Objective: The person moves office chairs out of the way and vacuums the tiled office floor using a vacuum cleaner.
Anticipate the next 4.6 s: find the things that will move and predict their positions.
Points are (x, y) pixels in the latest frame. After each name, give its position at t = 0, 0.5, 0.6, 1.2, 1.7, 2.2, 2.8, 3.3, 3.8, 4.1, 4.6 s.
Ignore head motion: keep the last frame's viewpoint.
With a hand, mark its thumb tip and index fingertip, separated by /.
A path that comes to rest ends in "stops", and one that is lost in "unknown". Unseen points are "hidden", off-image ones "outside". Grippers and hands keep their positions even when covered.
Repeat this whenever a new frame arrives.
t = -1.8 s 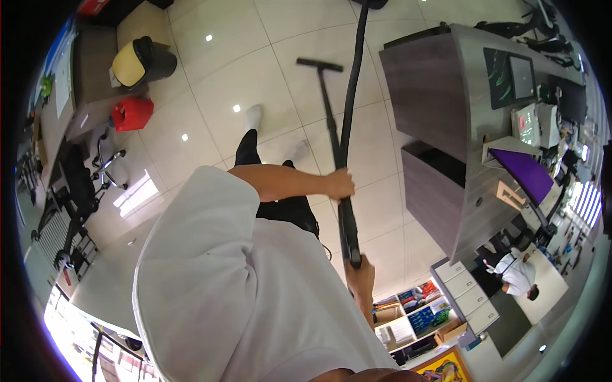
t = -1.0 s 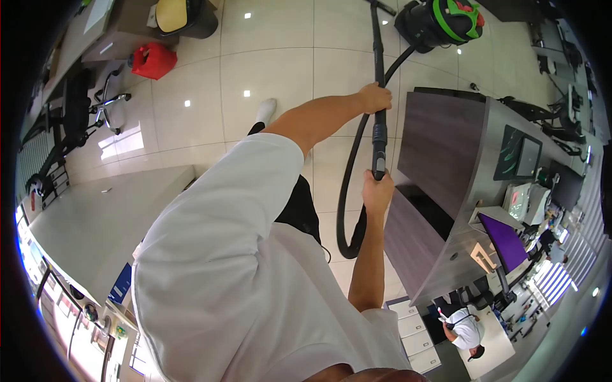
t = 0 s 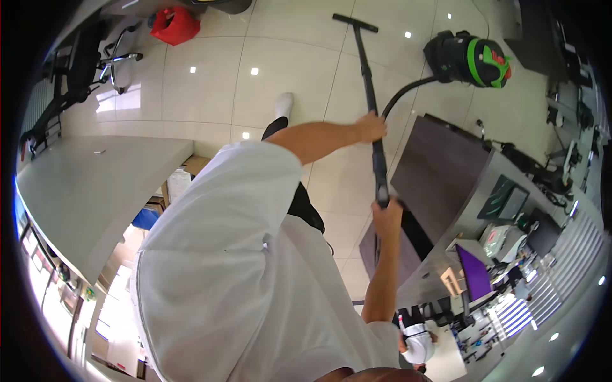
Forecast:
black vacuum wand with floor nozzle: (371, 103) (332, 66) (322, 62) (234, 52) (300, 94) (209, 99) (225, 77) (138, 84) (133, 87) (127, 85) (96, 100)
left hand: (372, 138)/(374, 138) (353, 110)/(355, 109) (352, 112)/(353, 107) (281, 66)/(281, 60) (359, 115)/(359, 105) (245, 93)/(246, 89) (276, 78)/(278, 70) (165, 66)/(167, 62) (159, 73)/(161, 67) (152, 75)/(155, 67) (104, 83)/(105, 75)
right hand: (377, 204)/(382, 203) (378, 176)/(387, 173) (384, 174)/(393, 167) (330, 81)/(338, 70) (436, 124)/(440, 113) (289, 93)/(294, 83) (322, 78)/(330, 67) (168, 53)/(171, 43) (159, 62)/(160, 52) (147, 56)/(147, 48) (106, 73)/(109, 64)

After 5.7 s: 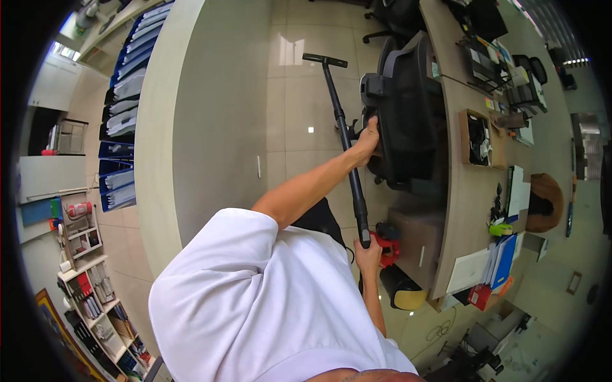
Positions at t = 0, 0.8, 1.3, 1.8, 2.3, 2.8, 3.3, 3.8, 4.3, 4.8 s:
black vacuum wand with floor nozzle: (344, 136) (357, 136) (353, 42) outside outside outside outside outside (358, 1) (350, 4)
black mesh office chair with chrome base: (404, 113) (394, 109) (407, 107) (420, 98) stops
left hand: (375, 112)/(386, 122) (395, 51)/(395, 72) (407, 39)/(409, 62) (384, 3)/(380, 12) outside/(346, 1) (346, 9)/(339, 13) outside/(347, 1) (358, 1)/(347, 1) (361, 15)/(351, 12) (352, 17)/(353, 15)
right hand: (358, 239)/(365, 241) (353, 150)/(360, 153) (336, 84)/(343, 93) (343, 27)/(350, 33) outside/(354, 5) (337, 1)/(340, 5) outside outside (350, 2)/(355, 7) (340, 9)/(343, 13)

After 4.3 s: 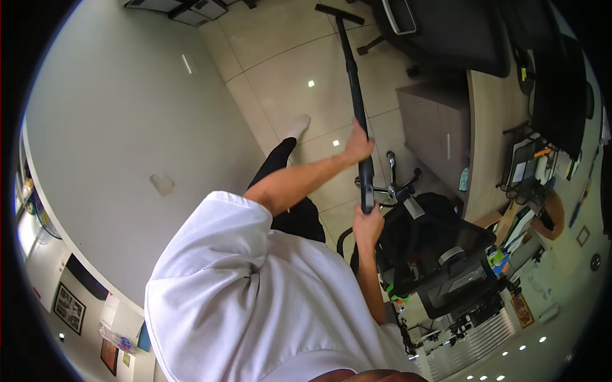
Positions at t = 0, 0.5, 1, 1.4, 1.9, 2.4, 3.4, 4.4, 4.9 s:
black vacuum wand with floor nozzle: (358, 103) (350, 144) (339, 119) (347, 193) (374, 181) (360, 245) (336, 196) (326, 201) (318, 194)
left hand: (369, 139)/(348, 117) (361, 186)/(359, 162) (339, 156)/(346, 148) (342, 230)/(350, 222) (356, 205)/(362, 203) (350, 275)/(355, 268) (346, 230)/(349, 226) (338, 213)/(340, 210) (327, 202)/(332, 199)
right hand: (359, 203)/(366, 206) (351, 253)/(356, 253) (351, 223)/(358, 222) (349, 290)/(355, 289) (353, 267)/(358, 267) (356, 320)/(359, 319) (365, 291)/(368, 286) (357, 278)/(360, 272) (350, 265)/(354, 262)

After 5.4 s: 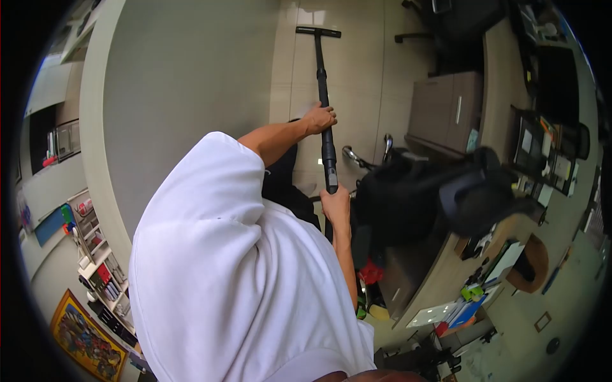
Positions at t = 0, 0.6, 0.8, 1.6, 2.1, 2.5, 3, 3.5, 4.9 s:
black vacuum wand with floor nozzle: (324, 97) (317, 167) (312, 123) (329, 274) (328, 277) (328, 276) (337, 286) (335, 288) (344, 305)
black mesh office chair with chrome base: (421, 201) (421, 201) (421, 201) (421, 201) (396, 226) (401, 217) (412, 247) (438, 257) (398, 256)
left hand: (327, 125)/(331, 124) (321, 198)/(324, 196) (316, 142)/(321, 141) (327, 306)/(334, 294) (373, 236)/(363, 219) (377, 257)/(375, 242) (417, 276)/(414, 250) (436, 295)/(434, 269) (334, 338)/(340, 333)
right hand: (327, 192)/(331, 191) (333, 266)/(336, 265) (326, 209)/(332, 208) (330, 346)/(334, 342) (324, 345)/(329, 344) (320, 343)/(324, 342) (329, 342)/(332, 340) (325, 341)/(329, 339) (337, 358)/(339, 359)

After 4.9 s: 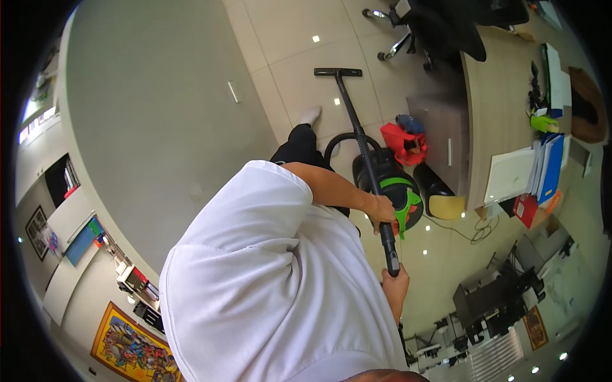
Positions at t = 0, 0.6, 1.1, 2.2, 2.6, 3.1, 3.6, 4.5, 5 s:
black vacuum wand with floor nozzle: (366, 158) (363, 107) (385, 210) (359, 159) (355, 224) (342, 241) (336, 248) (346, 278) (352, 300)
left hand: (373, 230)/(382, 220) (370, 152)/(378, 150) (380, 256)/(385, 253) (363, 179)/(372, 175) (361, 247)/(367, 244) (354, 256)/(359, 254) (345, 261)/(351, 256) (340, 288)/(354, 289) (341, 286)/(349, 280)
right hand: (385, 267)/(391, 268) (380, 200)/(386, 197) (379, 298)/(381, 299) (367, 234)/(372, 229) (369, 298)/(372, 294) (367, 302)/(373, 293) (359, 301)/(363, 296) (349, 330)/(352, 330) (322, 347)/(325, 348)

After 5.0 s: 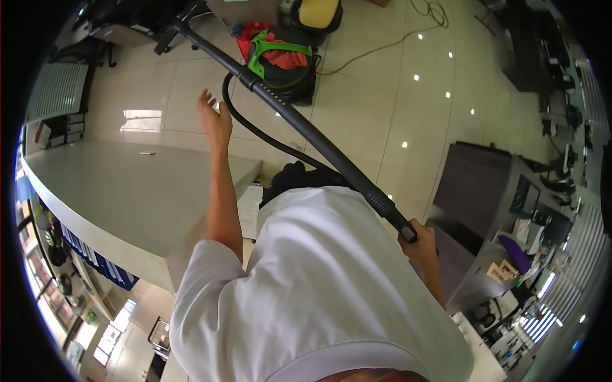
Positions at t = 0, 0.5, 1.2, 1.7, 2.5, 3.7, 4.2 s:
black vacuum wand with floor nozzle: (282, 107) (395, 174) (421, 208) (414, 195) (429, 162) (377, 174) (326, 152)
black and green vacuum canister: (282, 65) (282, 65) (282, 65) (291, 76) (355, 55) (371, 50) (371, 50)
left hand: (228, 106)/(208, 89) (396, 161)/(411, 135) (262, 68)/(236, 66) (282, 76)/(273, 58) (368, 55)/(359, 36) (392, 205)/(399, 198) (341, 162)/(342, 159)
right hand: (401, 234)/(407, 230) (398, 293)/(402, 296) (387, 288)/(387, 290) (384, 277)/(385, 279) (409, 258)/(408, 264) (435, 269)/(440, 269) (390, 214)/(395, 208)

